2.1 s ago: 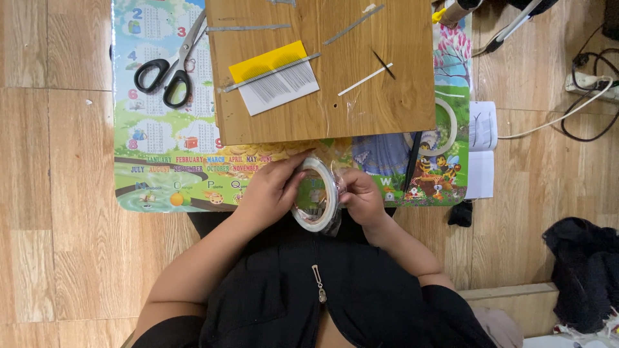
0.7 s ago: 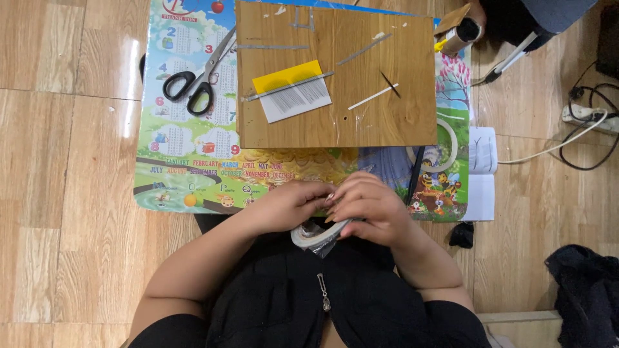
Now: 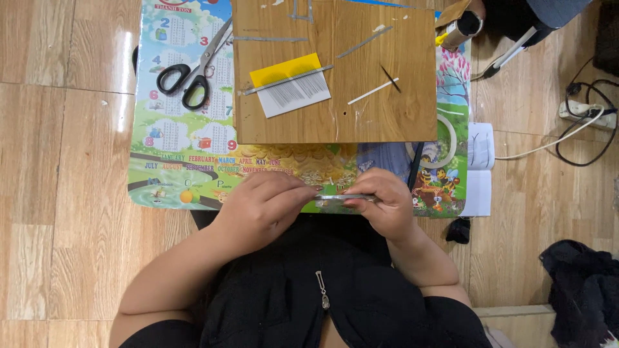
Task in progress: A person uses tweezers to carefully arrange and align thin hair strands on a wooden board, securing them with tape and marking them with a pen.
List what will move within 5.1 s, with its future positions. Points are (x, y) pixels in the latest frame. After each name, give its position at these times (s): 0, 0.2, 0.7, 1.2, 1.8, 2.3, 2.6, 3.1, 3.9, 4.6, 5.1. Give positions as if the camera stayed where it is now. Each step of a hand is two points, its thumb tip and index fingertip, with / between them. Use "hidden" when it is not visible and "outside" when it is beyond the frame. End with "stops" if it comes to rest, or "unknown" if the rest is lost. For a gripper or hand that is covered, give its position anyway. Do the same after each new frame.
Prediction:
white tape roll in clear wrapper: (337, 197) (336, 198) (336, 197) (337, 206) (333, 207) (335, 212) (357, 217) (419, 198) (381, 37) (382, 31) (379, 30)
left hand: (307, 197)/(313, 190) (314, 196)/(317, 189) (320, 201)/(315, 198) (327, 210)/(315, 207) (314, 203)/(300, 211) (313, 216)/(309, 221) (310, 223)/(309, 234) (297, 234)/(277, 245) (251, 80)/(239, 99) (250, 75)/(251, 95) (249, 78)/(247, 98)
right hand: (343, 199)/(345, 190) (341, 201)/(340, 192) (337, 198)/(334, 191) (327, 212)/(330, 207) (332, 214)/(330, 205) (333, 220)/(330, 210) (347, 236)/(343, 210) (459, 219)/(438, 211) (383, 47)/(384, 37) (376, 47)/(375, 40) (373, 42)/(365, 36)

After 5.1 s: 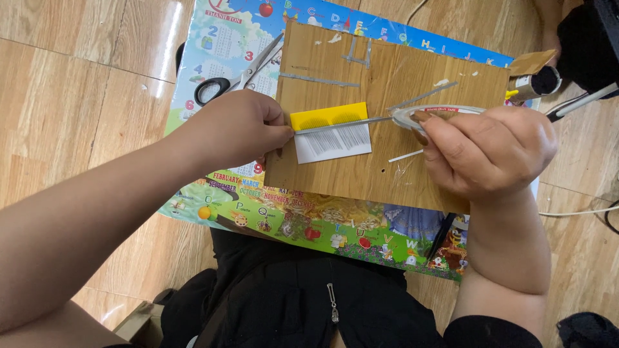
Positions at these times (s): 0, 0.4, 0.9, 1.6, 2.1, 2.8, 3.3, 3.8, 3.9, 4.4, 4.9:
white tape roll in clear wrapper: (440, 117) (439, 116) (441, 116) (441, 118) hidden hidden hidden (476, 106) stops
black tweezers: (441, 237) (441, 237) (441, 237) (441, 237) (441, 237) (316, 227) (183, 217) (176, 192) (176, 190) (175, 188) (173, 184)
left hand: (286, 131)/(280, 150) (283, 131)/(284, 150) (288, 131)/(276, 152) (305, 126)/(273, 154) (447, 265)/(437, 243) (405, 283)/(413, 276) (191, 219)/(182, 215) (187, 192)/(174, 185) (187, 191)/(173, 182) (185, 188)/(169, 179) (186, 181)/(167, 176)
right hand: (431, 130)/(422, 117) (431, 129)/(421, 116) (434, 128)/(418, 117) (431, 132)/(418, 119) (438, 139)/(427, 139) (428, 129)/(411, 138) (411, 105)/(403, 122) (405, 106)/(402, 123) (402, 107)/(401, 125) (402, 107)/(402, 130) (397, 113)/(402, 134)

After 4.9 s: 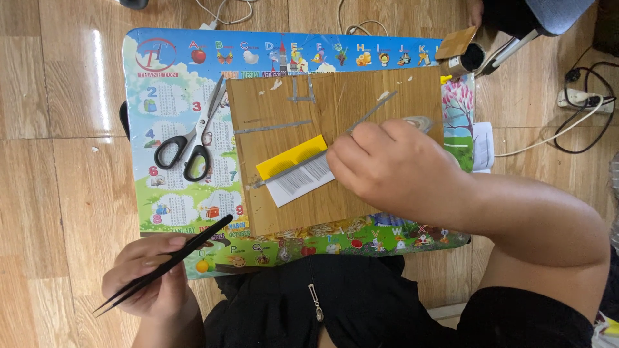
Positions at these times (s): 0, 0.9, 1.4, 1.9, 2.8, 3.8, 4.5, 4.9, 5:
black tweezers: (164, 266) (217, 220) (219, 204) (225, 198) (237, 188) (249, 183) (254, 178) (261, 175) (261, 175)
left hand: (176, 260)/(156, 263) (218, 232)/(208, 227) (220, 211)/(212, 207) (225, 206)/(217, 202) (239, 193)/(230, 190) (255, 189)/(244, 185) (260, 183)/(249, 180) (271, 184)/(258, 178) (273, 184)/(260, 179)

